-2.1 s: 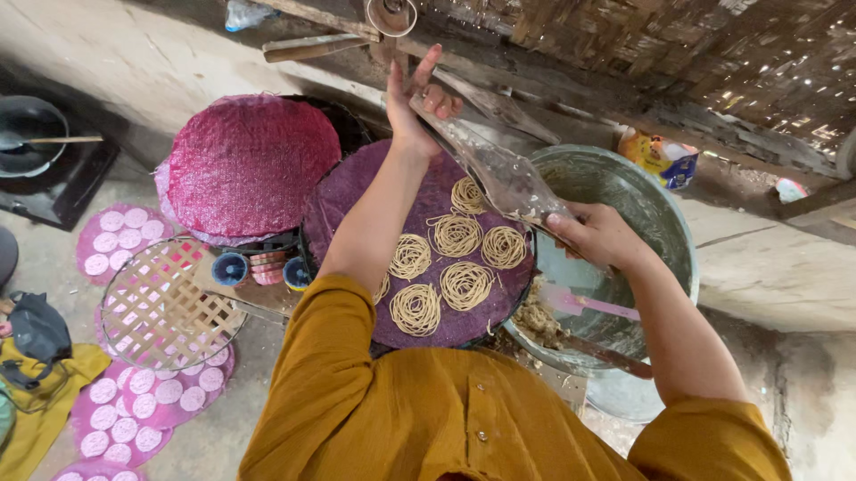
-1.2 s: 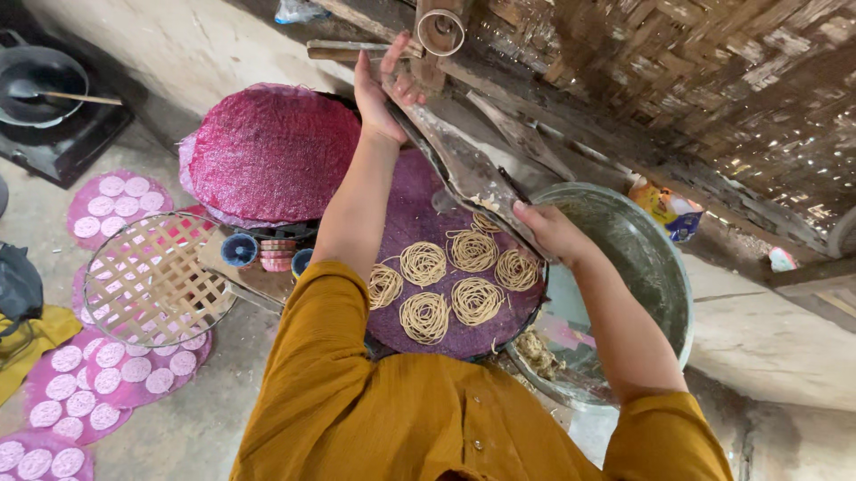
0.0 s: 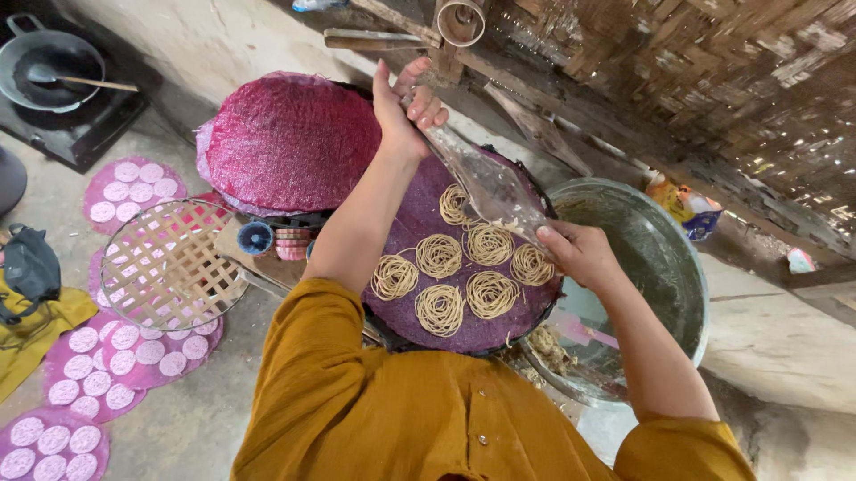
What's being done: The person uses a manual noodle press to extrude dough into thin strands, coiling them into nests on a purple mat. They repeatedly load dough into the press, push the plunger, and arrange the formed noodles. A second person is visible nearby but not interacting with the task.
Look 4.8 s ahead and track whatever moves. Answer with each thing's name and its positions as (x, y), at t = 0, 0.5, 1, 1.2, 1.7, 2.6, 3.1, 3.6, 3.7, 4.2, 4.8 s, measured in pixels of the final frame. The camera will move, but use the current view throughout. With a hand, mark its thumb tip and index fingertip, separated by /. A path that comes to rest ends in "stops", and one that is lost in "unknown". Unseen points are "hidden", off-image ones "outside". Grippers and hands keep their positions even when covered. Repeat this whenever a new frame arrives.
wooden press handle with metal barrel: (481, 192) (490, 194) (564, 201) (622, 264) (675, 446) (687, 367) (650, 377) (682, 383) (681, 389) (684, 423) (638, 328)
wooden press handle with plunger: (492, 183) (503, 184) (589, 190) (662, 244) outside (832, 411) (771, 416) (771, 407) (770, 414) (781, 439) (697, 400)
wooden dough spatula: (602, 383) (602, 383) hidden hidden hidden hidden (614, 393) (596, 385) (593, 383) (576, 376) (745, 424)
left hand: (377, 48)/(429, 51) (403, 31)/(465, 21) (563, 227)/(569, 186) (608, 262)/(616, 241) (627, 429)/(639, 418) (718, 403)/(742, 383) (682, 404)/(696, 382) (699, 408)/(719, 384) (700, 411)/(719, 387) (705, 438)/(726, 419) (668, 362)/(682, 324)
right hand: (541, 229)/(543, 225) (530, 217)/(535, 213) (610, 262)/(581, 251) (694, 305)/(709, 257) outside/(835, 466) (661, 386)/(664, 381) (680, 415)/(678, 408) (630, 368)/(622, 348) (632, 371)/(624, 352) (657, 399)/(645, 388) outside

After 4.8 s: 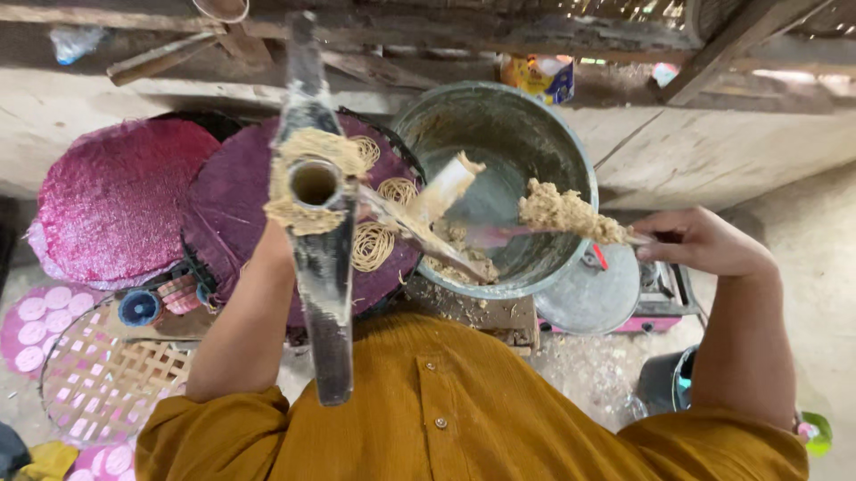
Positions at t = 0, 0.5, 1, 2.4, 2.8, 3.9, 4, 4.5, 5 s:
wooden press handle with metal barrel: (314, 184) (448, 219) (445, 201) (437, 187) (444, 194) (434, 178) (409, 164) (188, 153) (241, 181)
wooden press handle with plunger: (415, 224) (475, 244) (473, 232) (469, 249) (474, 231) (458, 259) (440, 252) (341, 263) (336, 304)
wooden dough spatula: (609, 231) (548, 206) (524, 247) (518, 192) (519, 224) (507, 209) (503, 238) (518, 247) (422, 258)
left hand: (365, 202)/(361, 160) (445, 234)/(449, 196) (434, 195)/(433, 177) (440, 182)/(430, 175) (437, 183)/(429, 172) (442, 181)/(441, 175) (431, 167)/(435, 156) (218, 199)/(231, 174) (244, 223)/(263, 210)
right hand: (643, 255)/(632, 233) (600, 199)/(587, 171) (501, 224)/(484, 204) (548, 202)/(561, 185) (546, 235)/(561, 221) (526, 222)/(540, 212) (526, 239)/(535, 228) (532, 253)/(545, 240) (445, 255)/(457, 239)

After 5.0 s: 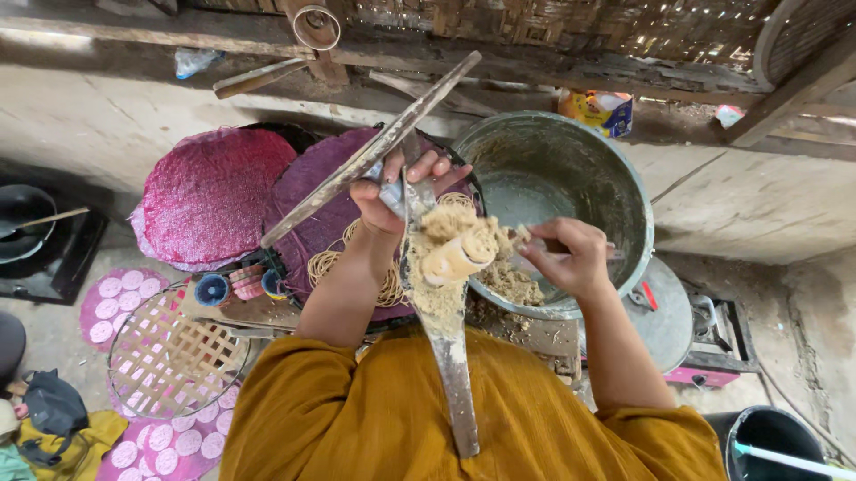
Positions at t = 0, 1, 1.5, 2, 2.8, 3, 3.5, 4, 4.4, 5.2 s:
wooden press handle with metal barrel: (374, 158) (483, 264) (104, 325) (12, 399) (52, 336) (51, 341) (57, 363) (49, 372) (46, 372) (72, 357)
wooden press handle with plunger: (436, 274) (487, 161) (261, 213) (183, 274) (220, 247) (222, 251) (229, 262) (225, 270) (224, 271) (245, 268)
wooden dough spatula: (519, 240) (533, 257) (541, 287) (529, 298) stops
left hand: (371, 193)/(386, 185) (472, 259)/(469, 205) (177, 275)/(137, 268) (62, 360)/(17, 352) (107, 308)/(74, 293) (110, 311)/(77, 295) (118, 324)/(81, 310) (118, 333)/(84, 320) (120, 335)/(83, 322) (143, 322)/(112, 310)
right hand: (528, 251)/(540, 236) (541, 273)/(547, 264) (538, 278)/(541, 276) (436, 184)/(445, 176) (446, 248)/(449, 243) (445, 244)/(449, 240) (438, 297)/(441, 292) (441, 280)/(440, 273) (449, 296)/(445, 287) (431, 279)/(437, 275)

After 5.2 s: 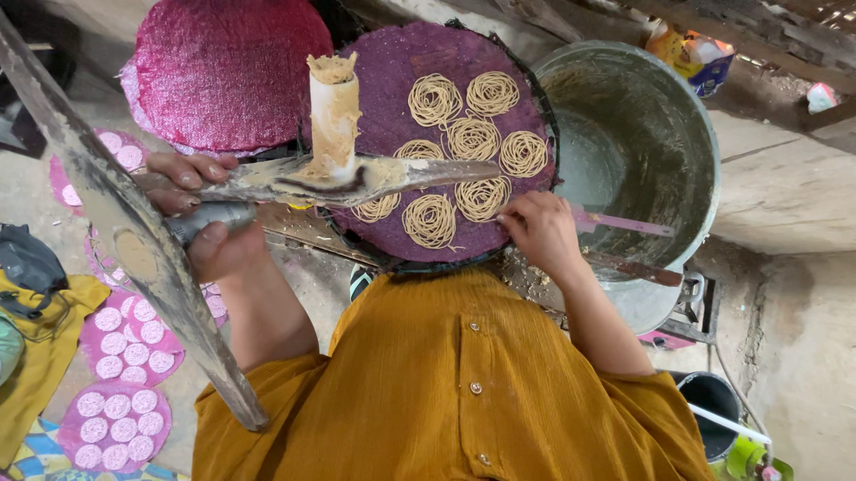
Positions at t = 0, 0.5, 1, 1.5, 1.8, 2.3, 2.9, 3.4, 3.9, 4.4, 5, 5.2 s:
wooden press handle with metal barrel: (140, 251) (138, 247) (105, 249) (100, 232) (101, 248) (135, 275) (207, 238) (341, 188) (428, 178) (435, 131) (417, 136) (398, 135)
wooden press handle with plunger: (332, 176) (336, 172) (292, 145) (279, 135) (281, 153) (286, 173) (376, 181) (467, 253) (538, 181) (484, 129) (465, 96) (436, 103)
round tray with purple mat: (435, 144) (435, 144) (435, 144) (433, 144) (436, 160) (461, 148) (448, 194) stops
left hand: (219, 222)/(181, 201) (223, 218)/(185, 196) (172, 212)/(127, 187) (145, 201)/(104, 176) (157, 221)/(116, 197) (180, 245)/(147, 224) (259, 222)/(244, 200) (395, 231)/(394, 137) (440, 189)/(441, 154) (455, 155)/(447, 112) outside outside
right hand: (500, 219)/(506, 216) (460, 251)/(465, 246) (586, 232)/(585, 223) (507, 238)/(545, 201) (548, 185)/(565, 145) (551, 195)/(571, 158) (577, 159)/(539, 125) (532, 209)/(431, 231) (510, 226)/(571, 124) (483, 227)/(523, 98) (536, 142)/(469, 146) (490, 137)/(455, 156)

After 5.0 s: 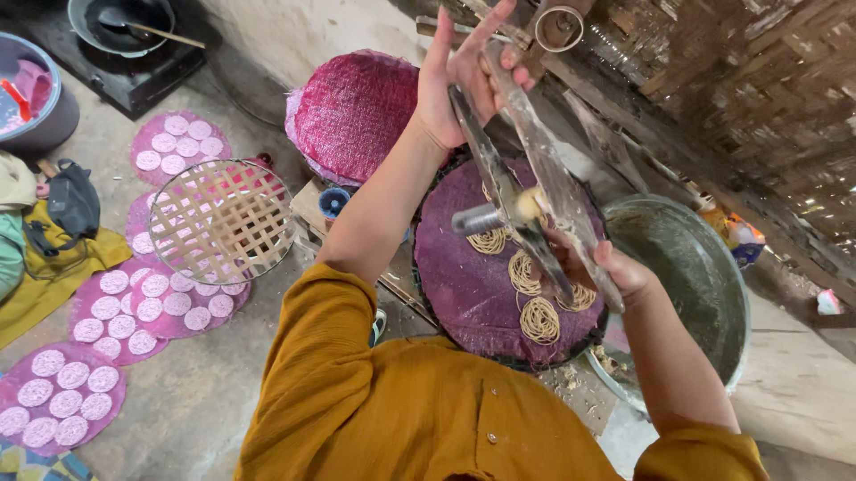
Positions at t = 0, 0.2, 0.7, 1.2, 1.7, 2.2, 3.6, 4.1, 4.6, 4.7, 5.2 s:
wooden press handle with metal barrel: (506, 207) (485, 202) (482, 193) (465, 191) (470, 215) (508, 267) (482, 306) (497, 270) (435, 270) (446, 276) (448, 289)
wooden press handle with plunger: (556, 190) (525, 188) (522, 183) (504, 188) (497, 209) (551, 261) (505, 302) (531, 269) (455, 261) (467, 268) (466, 278)
left hand: (443, 9)/outside (410, 24)/(477, 5) (392, 24)/(451, 3) (363, 20)/outside (387, 52)/(447, 33) (453, 80)/(511, 81) (418, 140)/(473, 132) (445, 79)/(506, 79) (341, 99)/(404, 93) (347, 111)/(409, 104) (317, 118)/(392, 109)
right hand: (602, 243)/(533, 231) (561, 228)/(516, 236) (565, 245)/(544, 248) (539, 252)/(528, 236) (522, 265)/(515, 252) (602, 333)/(558, 338) (545, 366)/(537, 350) (570, 336)/(545, 330) (504, 301)/(492, 323) (516, 309)/(506, 324) (518, 322)/(513, 302)

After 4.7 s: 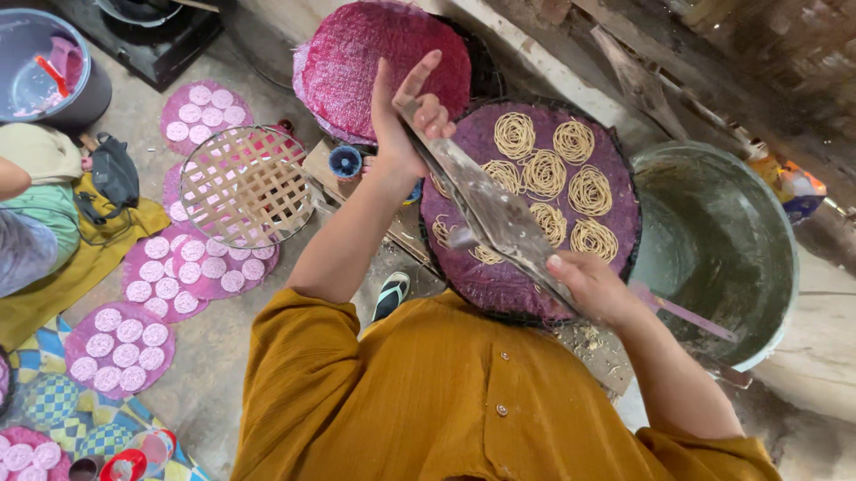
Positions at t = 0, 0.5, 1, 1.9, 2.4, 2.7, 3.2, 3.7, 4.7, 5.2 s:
wooden press handle with metal barrel: (479, 224) (481, 236) (457, 207) (473, 186) (552, 183) (675, 214) (752, 336) (684, 300) (623, 301) (612, 301)
wooden press handle with plunger: (500, 216) (499, 225) (468, 197) (489, 175) (579, 176) (720, 199) outside (832, 344) (756, 325) (736, 326)
wooden dough spatula: (702, 361) (702, 361) (702, 361) (702, 361) (702, 361) (702, 361) (702, 361) (702, 361) (638, 336) (643, 314)
left hand: (378, 56)/(440, 45) (349, 62)/(424, 48) (323, 31)/(392, 25) (418, 210)/(424, 199) (490, 217)/(519, 145) (655, 207)/(674, 187) (690, 324)/(695, 312) (688, 326)/(726, 284) (666, 319)/(688, 287) (648, 317)/(679, 290)
right hand: (549, 259)/(539, 275) (551, 270)/(546, 252) (507, 246)/(511, 217) (524, 242)/(517, 222) (595, 261)/(572, 242) (769, 241)/(794, 180) (846, 361)/outside outside (623, 329)/(627, 322) (645, 342)/(660, 351)

